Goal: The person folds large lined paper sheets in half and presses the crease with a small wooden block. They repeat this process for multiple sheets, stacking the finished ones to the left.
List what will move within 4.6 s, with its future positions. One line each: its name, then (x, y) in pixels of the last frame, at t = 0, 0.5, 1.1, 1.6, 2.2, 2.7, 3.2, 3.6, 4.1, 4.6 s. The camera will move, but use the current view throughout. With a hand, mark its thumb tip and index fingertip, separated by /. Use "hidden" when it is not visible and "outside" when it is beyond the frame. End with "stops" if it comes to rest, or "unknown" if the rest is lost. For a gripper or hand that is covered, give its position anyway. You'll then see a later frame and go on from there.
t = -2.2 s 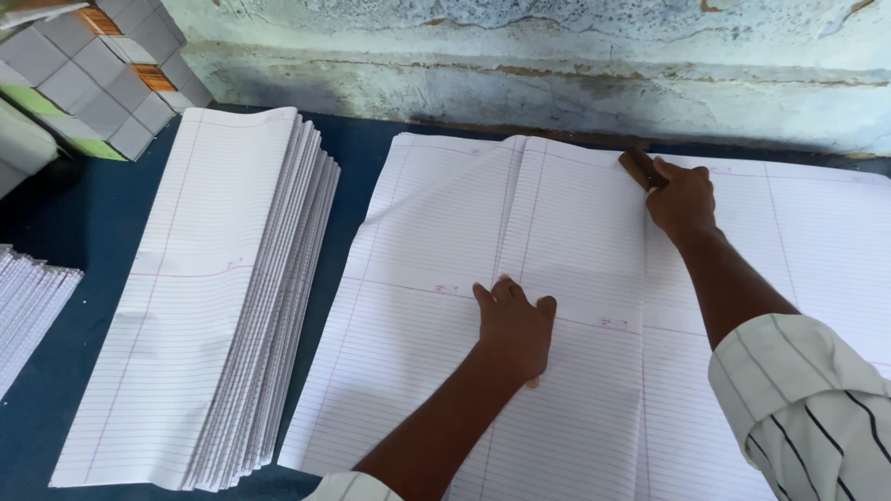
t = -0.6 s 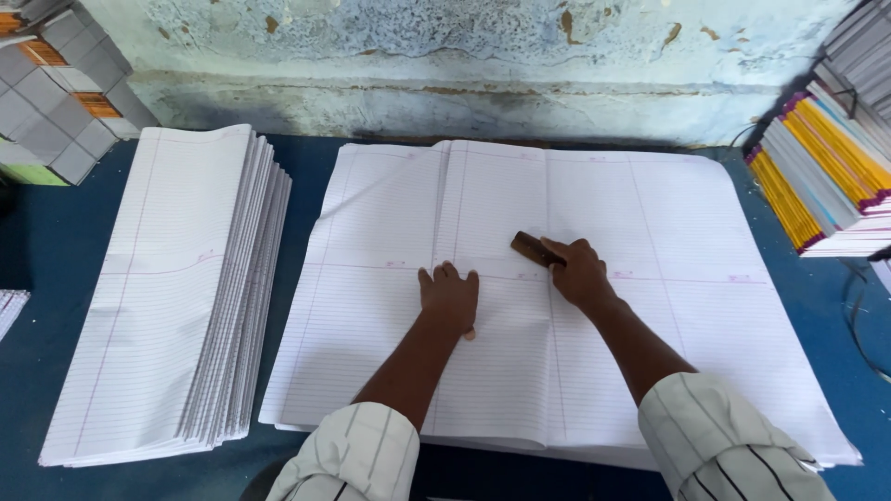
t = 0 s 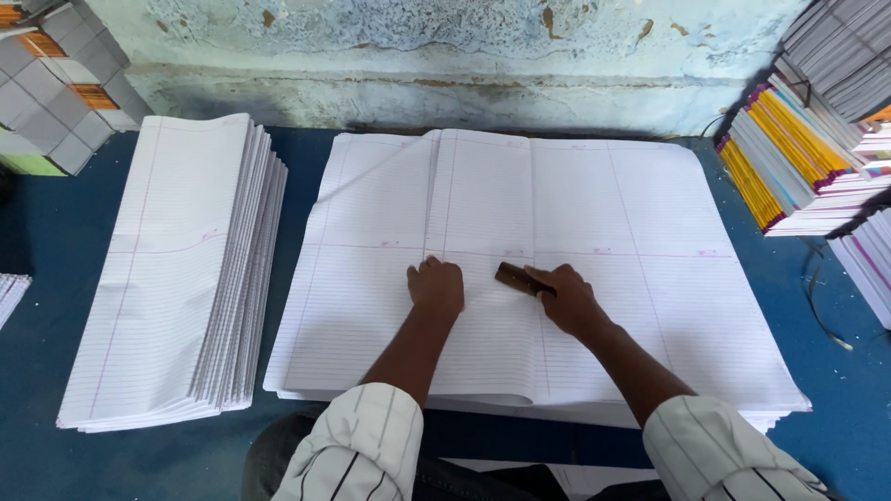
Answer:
small wooden block: (525, 280) (528, 331) (532, 383) (537, 401) (663, 300) (816, 339) (802, 393) stops
left hand: (455, 304)/(443, 282) (451, 300)/(443, 290) (460, 303)/(433, 294) (462, 301)/(421, 295) (467, 317)/(416, 304) (466, 317)/(416, 304) (459, 319)/(409, 302) (459, 317)/(407, 294) (447, 303)/(413, 291) (438, 294)/(421, 286)
right hand: (542, 295)/(527, 268) (547, 334)/(524, 307) (555, 374)/(524, 351) (556, 388)/(523, 366) (655, 296)/(649, 283) (805, 346)/(804, 325) (807, 422)/(792, 399) (803, 357)/(780, 333) (583, 283)/(592, 269) (507, 292)/(527, 290)

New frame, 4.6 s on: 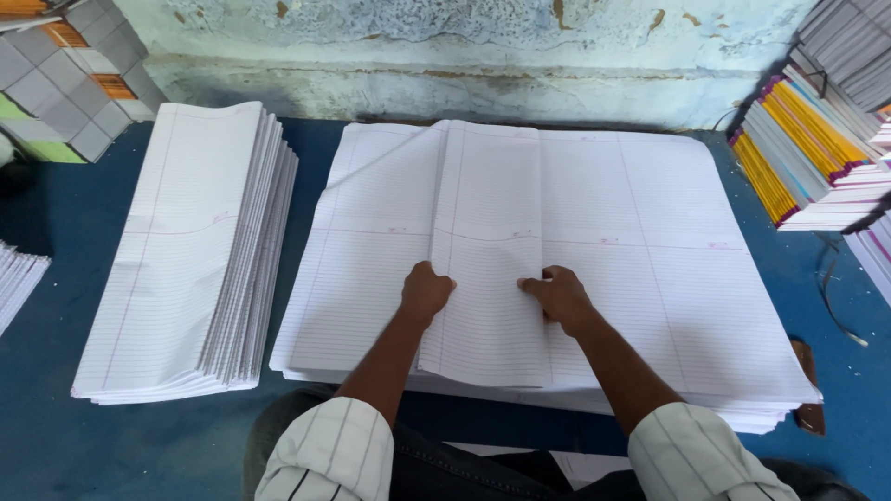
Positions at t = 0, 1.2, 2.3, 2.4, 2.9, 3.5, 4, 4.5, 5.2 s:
narrow folded bunch of lined sheets: (486, 248) (208, 197) (187, 232) stops
left hand: (451, 283)/(434, 276) (150, 240)/(114, 214) (136, 287)/(137, 272) (143, 276)/(147, 252) (320, 249)/(321, 239) (460, 312)/(450, 288) (530, 321)/(529, 301) (585, 338)/(584, 318) (615, 351)/(606, 323)
right hand: (519, 281)/(539, 281) (214, 269)/(247, 225) (181, 294)/(231, 253) (198, 279)/(240, 244) (392, 254)/(404, 239) (579, 300)/(584, 287) (687, 322)/(689, 300) (747, 348)/(779, 327) (765, 353)/(776, 361)

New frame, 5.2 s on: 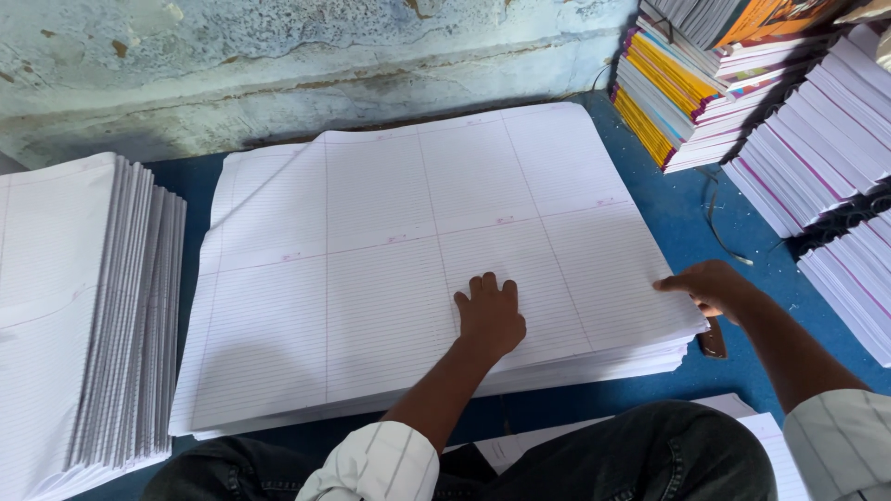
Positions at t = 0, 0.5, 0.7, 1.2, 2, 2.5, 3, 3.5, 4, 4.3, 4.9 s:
left hand: (513, 318)/(503, 293) (521, 318)/(515, 305) (562, 311)/(557, 295) (614, 258)/(613, 262) (573, 228)/(576, 235) (562, 209)/(566, 221) (558, 202)/(560, 214) (614, 207)/(569, 211) (613, 211)/(572, 211) (616, 222)/(569, 197) (614, 212)/(595, 209)
right hand: (656, 287)/(670, 291) (681, 292)/(689, 310) (681, 307)/(698, 331) (672, 306)/(688, 323) (660, 344)/(666, 342) (666, 338)/(658, 337) (668, 343)/(662, 344) stops

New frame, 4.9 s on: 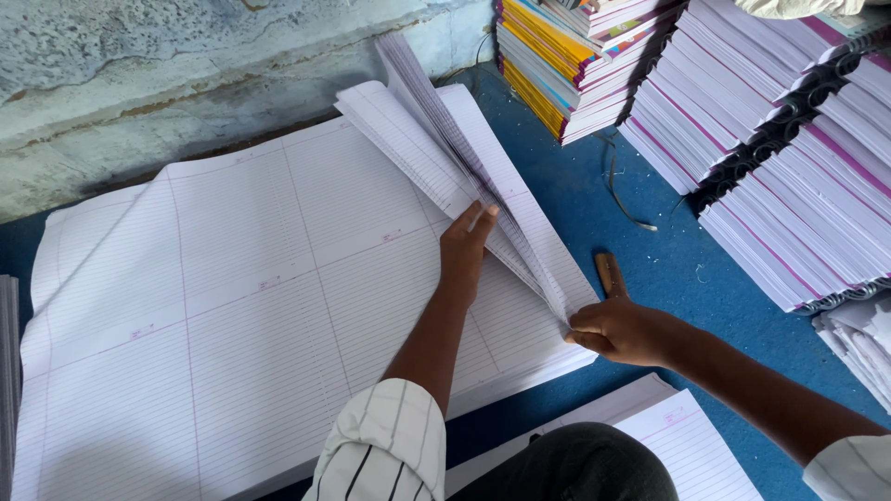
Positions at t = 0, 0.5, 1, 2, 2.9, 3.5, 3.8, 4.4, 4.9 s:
left hand: (496, 212)/(482, 207) (498, 217)/(481, 207) (486, 230)/(448, 194) (488, 219)/(489, 226) (480, 211)/(475, 208) (469, 208)/(447, 204) (468, 213)/(464, 210) (450, 181)/(452, 200) (349, 228)/(345, 236)
right hand: (573, 344)/(571, 343) (570, 345)/(570, 343) (571, 345)/(570, 344) (567, 338)/(566, 339) (514, 196)/(518, 213) (544, 223)/(542, 221) (539, 218)/(550, 225) (451, 201)/(476, 212) (347, 243)/(378, 251)

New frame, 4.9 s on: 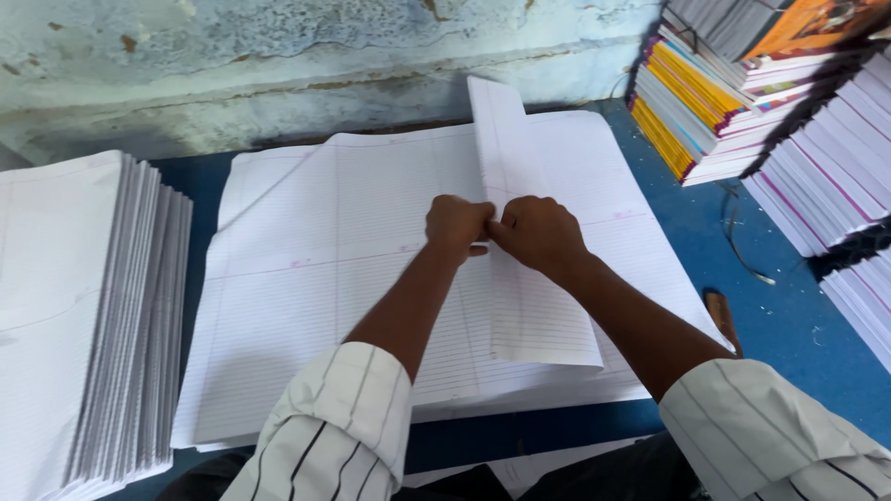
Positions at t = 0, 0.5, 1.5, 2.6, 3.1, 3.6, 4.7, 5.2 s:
wide bunch of large lined sheets: (445, 256) (418, 252) (336, 259) (327, 265) (329, 265) (330, 265) (322, 272) (314, 273)
left hand: (491, 215)/(485, 222) (372, 258)/(367, 264) (231, 293)/(215, 297) (217, 298)/(187, 304) (213, 296)/(193, 302) (206, 293)/(194, 293) (371, 291)/(360, 242) (362, 299)/(364, 242)
right hand: (489, 227)/(511, 240) (479, 255)/(500, 229) (399, 257)/(430, 219) (404, 236)/(421, 214) (407, 248)/(419, 211) (396, 261)/(408, 227) (405, 245)/(417, 217) (571, 238)/(578, 228)

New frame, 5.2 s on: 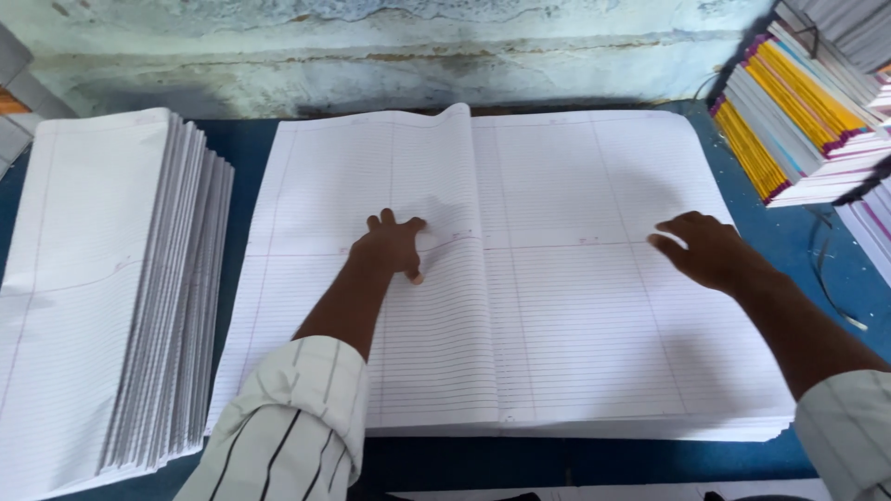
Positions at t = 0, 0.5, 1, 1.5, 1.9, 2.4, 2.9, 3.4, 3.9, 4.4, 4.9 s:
small wooden block: (806, 359) (806, 359) (825, 381) (841, 276) (669, 191) (466, 245) (468, 264) (467, 197) (461, 141) (454, 110) (457, 109)
right hand: (653, 242)/(658, 230) (773, 312)/(786, 294) (777, 366)/(806, 363) (800, 265)/(819, 255) (653, 216)/(662, 183) (486, 257)/(461, 232) (497, 279)/(470, 256) (496, 218)/(478, 195) (490, 172)/(481, 149) (479, 140)/(478, 120) (482, 143)/(479, 119)

